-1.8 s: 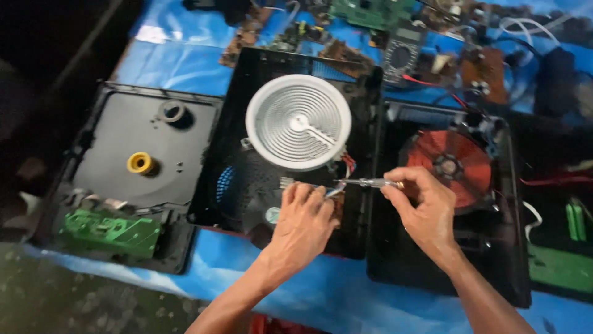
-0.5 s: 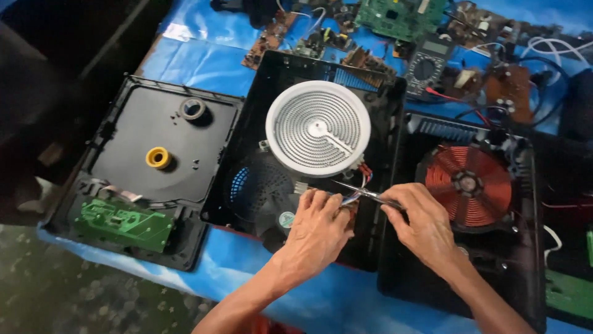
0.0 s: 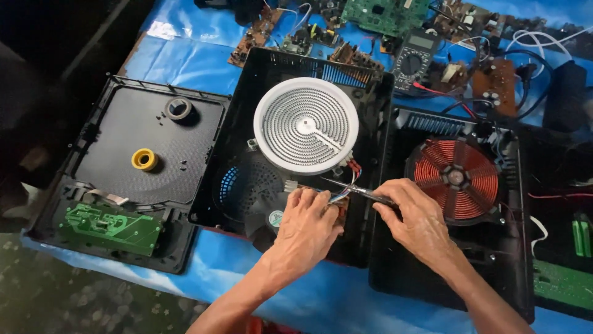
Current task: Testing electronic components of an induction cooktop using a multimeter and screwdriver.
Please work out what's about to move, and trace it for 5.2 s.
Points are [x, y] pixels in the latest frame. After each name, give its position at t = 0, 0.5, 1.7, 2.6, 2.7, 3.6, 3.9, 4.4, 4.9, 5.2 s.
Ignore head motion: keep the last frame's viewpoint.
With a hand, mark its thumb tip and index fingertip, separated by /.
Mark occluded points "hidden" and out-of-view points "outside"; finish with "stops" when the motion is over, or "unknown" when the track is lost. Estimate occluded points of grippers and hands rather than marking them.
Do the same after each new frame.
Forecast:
clear-handled tester screwdriver: [363, 192] [366, 192] [410, 213] [404, 216] [373, 206] [331, 210] [373, 176] [334, 178] hidden hidden
black cooling fan with bracket: [276, 219] [276, 219] [276, 219] [276, 219] [276, 219] [289, 226] [329, 190] [308, 187] [258, 188] [254, 186]
left hand: [338, 228]/[335, 208] [336, 210]/[331, 192] [282, 275]/[294, 199] [272, 247]/[271, 208] [271, 246]/[267, 208] [269, 244]/[272, 222] [289, 236]/[286, 219] [251, 223]/[255, 209] [212, 221]/[212, 208] [214, 217]/[215, 207]
right hand: [381, 207]/[379, 195] [381, 202]/[380, 192] [426, 210]/[431, 194] [394, 206]/[386, 200] [369, 211]/[359, 202] [303, 239]/[296, 210] [349, 215]/[348, 180] [321, 203]/[321, 172] [258, 195]/[265, 174] [252, 192]/[262, 173]

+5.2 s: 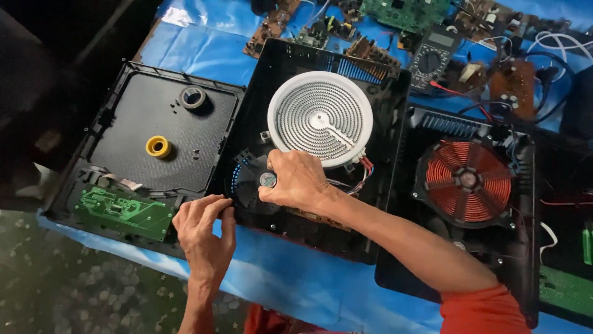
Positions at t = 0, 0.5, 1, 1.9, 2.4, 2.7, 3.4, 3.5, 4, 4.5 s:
clear-handled tester screwdriver: hidden hidden hidden [300, 163] [324, 165] [339, 158] [335, 189] [334, 188] [302, 192] [284, 196]
left hand: [229, 210]/[229, 201] [242, 202]/[237, 194] [245, 193]/[246, 187] [244, 192]/[217, 158] [252, 182]/[246, 176] [242, 183]/[235, 177] [252, 181]/[248, 166] [253, 179]/[251, 164] [239, 169]/[240, 143] [245, 174]/[249, 153]
right hand: [266, 186]/[276, 168] [257, 186]/[270, 169] [251, 188]/[275, 174] [282, 167]/[274, 166] [301, 160]/[290, 159] [307, 149]/[300, 144] [309, 205]/[296, 192] [310, 208]/[298, 192] [285, 210]/[284, 200] [275, 212]/[279, 203]

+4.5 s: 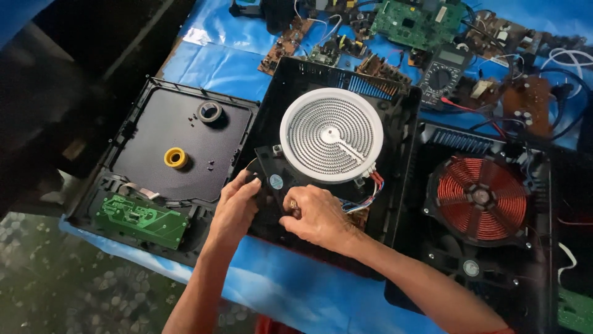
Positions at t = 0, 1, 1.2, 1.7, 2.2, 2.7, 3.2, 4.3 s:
clear-handled tester screwdriver: [295, 206] [287, 211] [286, 212] [287, 216] [309, 201] [321, 208] [319, 209] [332, 213]
black cooling fan with bracket: [276, 183] [270, 191] [271, 191] [272, 192] [267, 193] [269, 190] stops
left hand: [257, 183]/[261, 163] [252, 240]/[246, 202] [245, 210]/[241, 185] [255, 189]/[258, 169] [264, 204]/[260, 182] [262, 216]/[259, 213] [266, 211]/[262, 198] [256, 188]/[277, 170]
right hand: [286, 221]/[289, 213] [283, 226]/[288, 216] [282, 227]/[288, 215] [285, 226]/[290, 215] [297, 208]/[298, 201] [291, 212]/[300, 212] [292, 211]/[303, 217] [293, 215]/[301, 211]

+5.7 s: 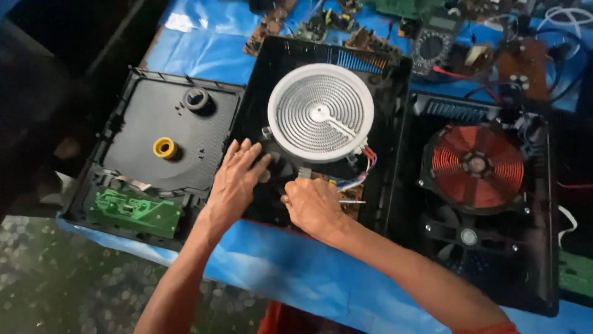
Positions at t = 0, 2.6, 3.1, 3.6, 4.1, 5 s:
clear-handled tester screwdriver: [322, 200] outside outside outside outside outside
black cooling fan with bracket: [264, 176] hidden hidden hidden [331, 188] [331, 188]
red multimeter probe: hidden outside outside outside outside [524, 186]
right hand: [290, 202]/[297, 200] outside outside outside outside outside

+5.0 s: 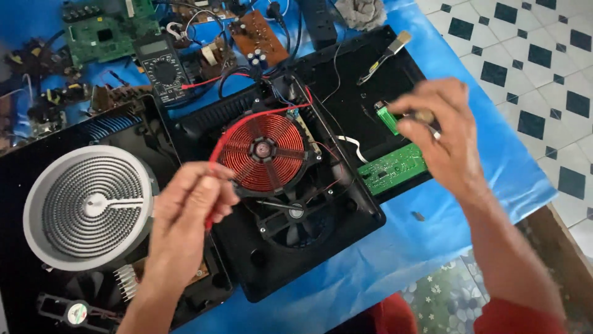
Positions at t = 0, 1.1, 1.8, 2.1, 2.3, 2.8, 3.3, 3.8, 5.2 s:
clear-handled tester screwdriver: [428, 124] [361, 163] stops
red multimeter probe: [212, 195] [272, 217] [183, 110] [218, 102] [230, 91] [72, 243] [212, 267] [171, 247] [128, 239]
black multimeter probe: [278, 205] [236, 213] [198, 139] [232, 103] [243, 88] [101, 240] [229, 251] [218, 222] [162, 220]
left hand: [208, 177]/[228, 174] [280, 212]/[278, 209] [200, 108]/[209, 102] [245, 107]/[241, 114] [246, 108]/[239, 101] [117, 250]/[128, 219] [227, 268]/[220, 251] [179, 255]/[181, 235] [137, 231]/[135, 225]
right hand: [393, 129]/[388, 119] [381, 183]/[367, 165] [328, 124]/[325, 101] [290, 79]/[294, 82] [289, 50]/[283, 50] [221, 164]/[208, 149] [240, 289]/[211, 231] [228, 220]/[217, 223] [166, 216]/[161, 212]

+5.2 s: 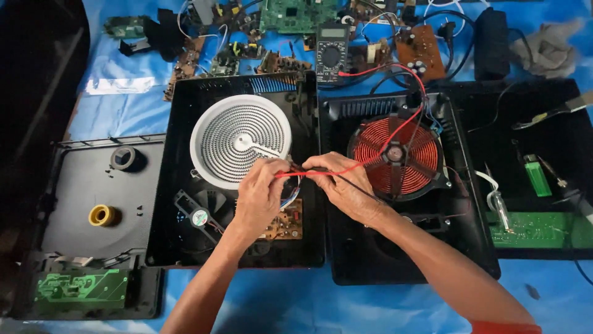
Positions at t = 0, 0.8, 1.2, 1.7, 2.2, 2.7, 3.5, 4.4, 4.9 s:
red multimeter probe: [279, 175] [276, 179] [279, 179] [278, 181] [282, 182] [283, 181] [283, 179] [282, 180] [290, 185]
black multimeter probe: [312, 172] [316, 172] [316, 173] [314, 173] [314, 174] [324, 170] [325, 171] [326, 176] [325, 178]
left hand: [287, 172]/[289, 167] [286, 174]/[287, 170] [288, 174]/[289, 172] [286, 176]/[287, 172] [291, 179]/[291, 172] [292, 177]/[293, 170] [292, 175]/[292, 168] [293, 181]/[290, 178] [302, 184]/[299, 183]
right hand: [310, 170]/[306, 165] [306, 171]/[306, 163] [307, 175]/[303, 166] [304, 176]/[301, 170] [305, 173]/[301, 170] [312, 170]/[313, 169] [314, 170]/[314, 171] [312, 177]/[313, 174] [311, 181]/[309, 179]

